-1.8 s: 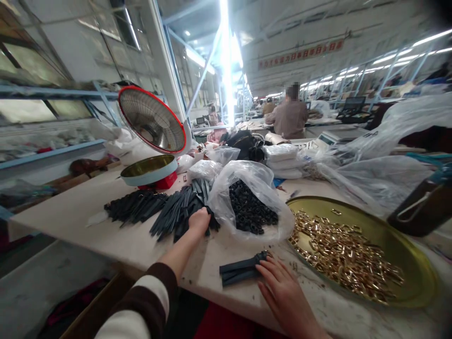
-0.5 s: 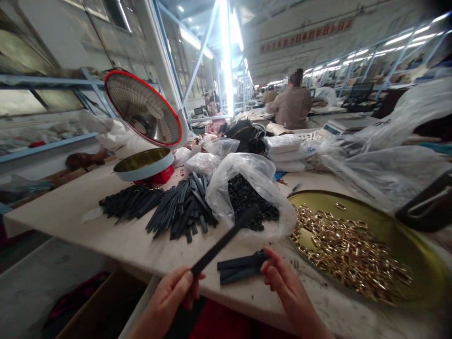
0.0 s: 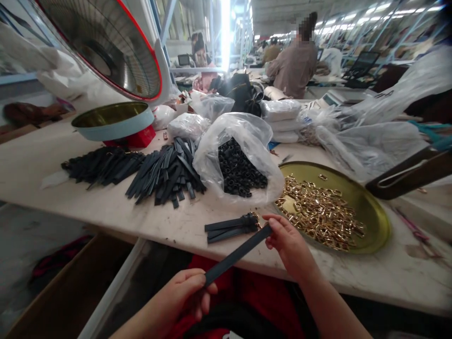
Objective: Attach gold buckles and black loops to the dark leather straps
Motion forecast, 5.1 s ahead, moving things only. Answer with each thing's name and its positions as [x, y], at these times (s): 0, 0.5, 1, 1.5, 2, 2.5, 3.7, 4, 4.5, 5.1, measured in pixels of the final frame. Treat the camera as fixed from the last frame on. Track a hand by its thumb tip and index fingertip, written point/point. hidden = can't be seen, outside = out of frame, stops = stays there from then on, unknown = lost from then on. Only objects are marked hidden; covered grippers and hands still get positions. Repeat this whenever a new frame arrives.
dark leather strap: [237, 254] [230, 259] [226, 245] [218, 253] [228, 248] [231, 254] [242, 232] [237, 236] [234, 252] [242, 243]
gold buckle: hidden hidden hidden hidden hidden hidden hidden [280, 208] [246, 280] [253, 238]
small black loop: hidden hidden hidden [248, 190] [245, 236] [246, 249] hidden hidden hidden hidden
left hand: [209, 278]/[213, 295] [243, 234]/[253, 239] [238, 235]/[238, 230] [230, 234]/[235, 231] [230, 251]/[231, 262] [228, 259]/[229, 272] [244, 238]/[243, 245] [246, 237]/[241, 246] [250, 271]/[244, 262] [238, 246]/[239, 262]
right hand: [274, 217]/[265, 219] [247, 215]/[245, 218] [250, 191]/[248, 189] [250, 195]/[246, 190] [248, 240]/[246, 233] [247, 245]/[243, 245] [279, 199]/[280, 202] [276, 209]/[278, 217] [252, 289]/[248, 291] [256, 237]/[258, 237]

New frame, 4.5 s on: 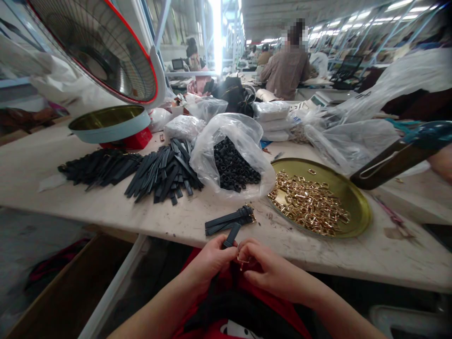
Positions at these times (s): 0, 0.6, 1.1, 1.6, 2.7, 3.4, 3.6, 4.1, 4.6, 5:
dark leather strap: [230, 238] [237, 230] [243, 234] [240, 242] [230, 216] [237, 216] [234, 218] [235, 239] [236, 230] [235, 239]
gold buckle: [241, 261] [247, 228] [247, 231] hidden hidden hidden hidden hidden [231, 231] [241, 237]
small black loop: hidden hidden hidden hidden [252, 183] [245, 204] [243, 219] [241, 236] [238, 231] hidden
left hand: [244, 252]/[239, 247] [234, 233]/[235, 248] [242, 239]/[243, 251] [241, 249]/[235, 258] [232, 220]/[233, 225] [237, 218]/[235, 226] [234, 223]/[233, 231] [237, 242]/[240, 248] [232, 233]/[231, 227] [235, 239]/[230, 241]
right hand: [247, 269]/[243, 269] [250, 224]/[252, 225] [247, 228]/[251, 235] [239, 250]/[239, 250] [251, 184]/[250, 189] [249, 202]/[243, 201] [244, 221]/[245, 224] [243, 239]/[243, 234] [247, 219]/[240, 231] [241, 239]/[240, 244]

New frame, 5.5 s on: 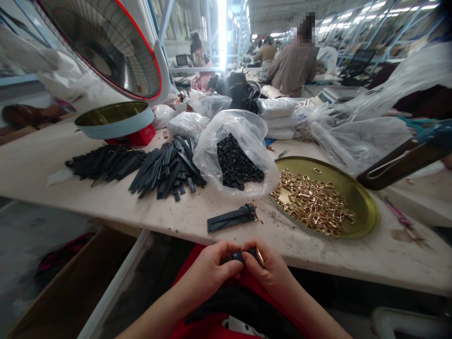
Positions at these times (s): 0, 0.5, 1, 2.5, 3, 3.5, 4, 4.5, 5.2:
dark leather strap: [240, 255] [244, 279] [241, 243] [222, 206] stops
dark leather strap: hidden hidden hidden [235, 250] [216, 224] [217, 224] [218, 222] [215, 212] [224, 220]
gold buckle: [259, 256] [263, 276] [257, 245] [244, 202] stops
left hand: [243, 268]/[248, 258] [243, 288]/[251, 274] [241, 247]/[242, 261] [232, 241]/[238, 234] [221, 222]/[224, 214] [224, 208]/[230, 208] [219, 213]/[223, 206] [207, 211]/[205, 204] [230, 208]/[236, 207]
right hand: [244, 254]/[243, 252] [246, 272]/[244, 279] [245, 240]/[237, 237] [241, 210]/[243, 216] [252, 177]/[247, 178] [247, 177]/[244, 175] [248, 181]/[247, 178] [257, 217]/[258, 231] [255, 179]/[253, 177]

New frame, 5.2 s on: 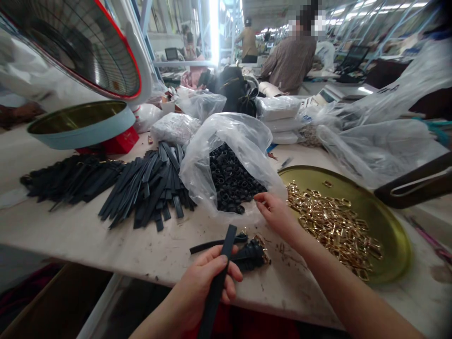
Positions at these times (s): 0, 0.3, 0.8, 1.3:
dark leather strap: [219, 278] [216, 279] [224, 326] [236, 331]
small black loop: hidden [248, 199] [252, 271] [248, 310]
left hand: [228, 256]/[235, 252] [226, 253]/[234, 247] [235, 304]/[244, 307] outside
right hand: [258, 203]/[254, 199] [248, 201]/[248, 200] [261, 272]/[256, 271] [248, 323]/[247, 306]

